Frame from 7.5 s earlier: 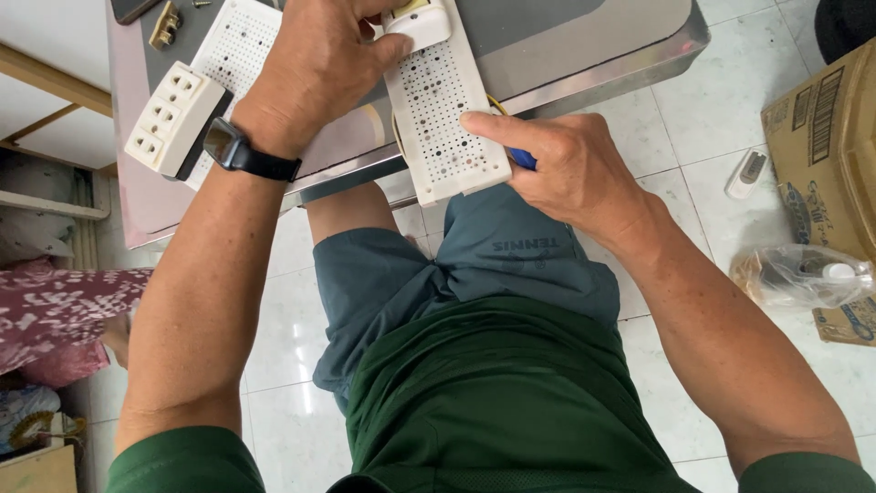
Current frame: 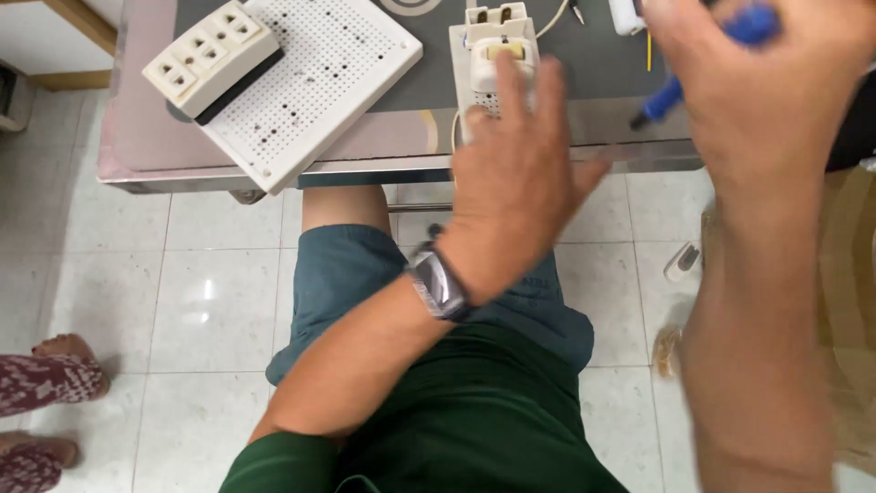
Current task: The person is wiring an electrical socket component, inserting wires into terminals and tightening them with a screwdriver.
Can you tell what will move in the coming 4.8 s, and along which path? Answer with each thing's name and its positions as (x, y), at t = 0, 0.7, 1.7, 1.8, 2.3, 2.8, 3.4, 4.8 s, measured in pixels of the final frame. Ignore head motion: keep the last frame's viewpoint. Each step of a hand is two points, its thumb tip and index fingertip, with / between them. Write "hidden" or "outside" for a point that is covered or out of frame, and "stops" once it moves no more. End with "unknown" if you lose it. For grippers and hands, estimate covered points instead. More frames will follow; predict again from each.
small perforated board with switch, fuse holder and wires: (498, 93) (511, 94) (524, 99) (527, 98) (503, 112) (511, 107) (504, 112) (497, 117)
blue-handled screwdriver: hidden (675, 221) (606, 132) (608, 132) (579, 152) (575, 157) (558, 172) (556, 178)
left hand: (603, 164)/(537, 63) (455, 130)/(501, 100) (557, 82)/(559, 43) (559, 81)/(563, 44) (517, 103)/(532, 61) (513, 100)/(526, 58) (512, 125)/(531, 62) (488, 122)/(513, 59)

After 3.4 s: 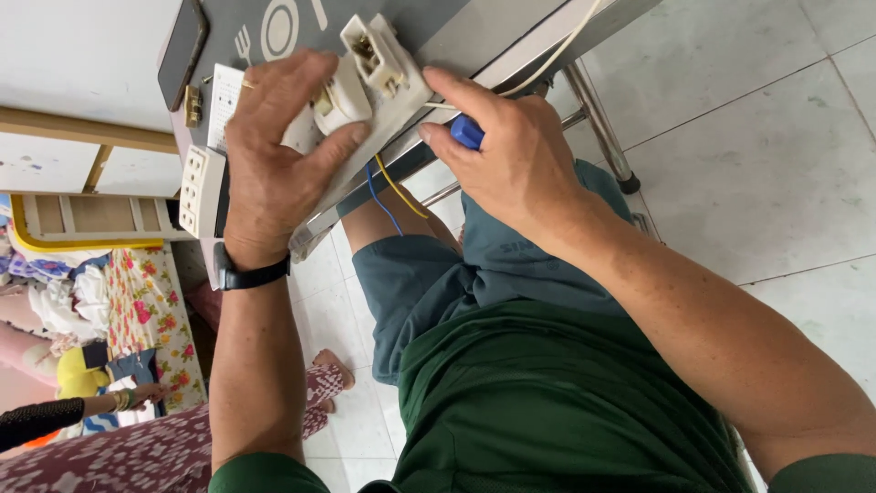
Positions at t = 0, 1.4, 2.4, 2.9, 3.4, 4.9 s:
small perforated board with switch, fuse holder and wires: (345, 126) (340, 136) (348, 126) (333, 121) (315, 125) (311, 138)
blue-handled screwdriver: (467, 131) (466, 139) (463, 141) (498, 110) outside outside
left hand: (369, 127)/(331, 61) (347, 139)/(308, 77) (342, 112)/(304, 65) (357, 123)/(319, 70) (370, 110)/(291, 41) (370, 116)/(280, 50)
right hand: (423, 127)/(430, 76) (425, 131)/(423, 97) (429, 136)/(421, 94) (448, 118)/(419, 79) outside outside

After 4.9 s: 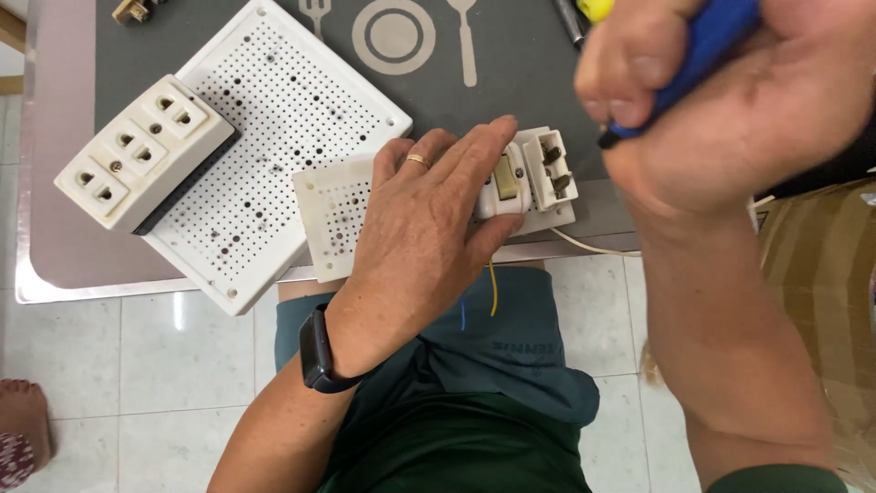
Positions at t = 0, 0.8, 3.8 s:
blue-handled screwdriver: (671, 85) (601, 61) hidden
right hand: outside/(675, 73) (648, 0)/(587, 51) unknown

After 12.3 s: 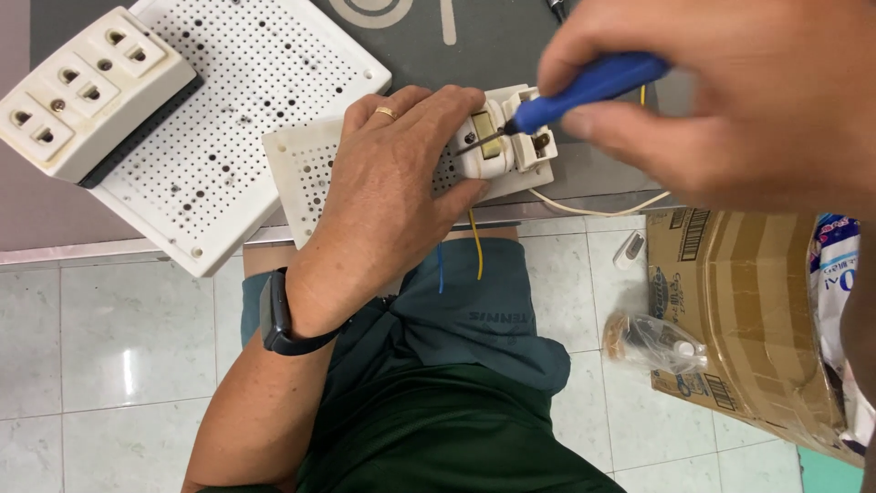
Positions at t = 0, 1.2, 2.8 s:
blue-handled screwdriver: (568, 99) (589, 69) hidden
right hand: (565, 112)/(559, 80) (618, 58)/(610, 39) unknown

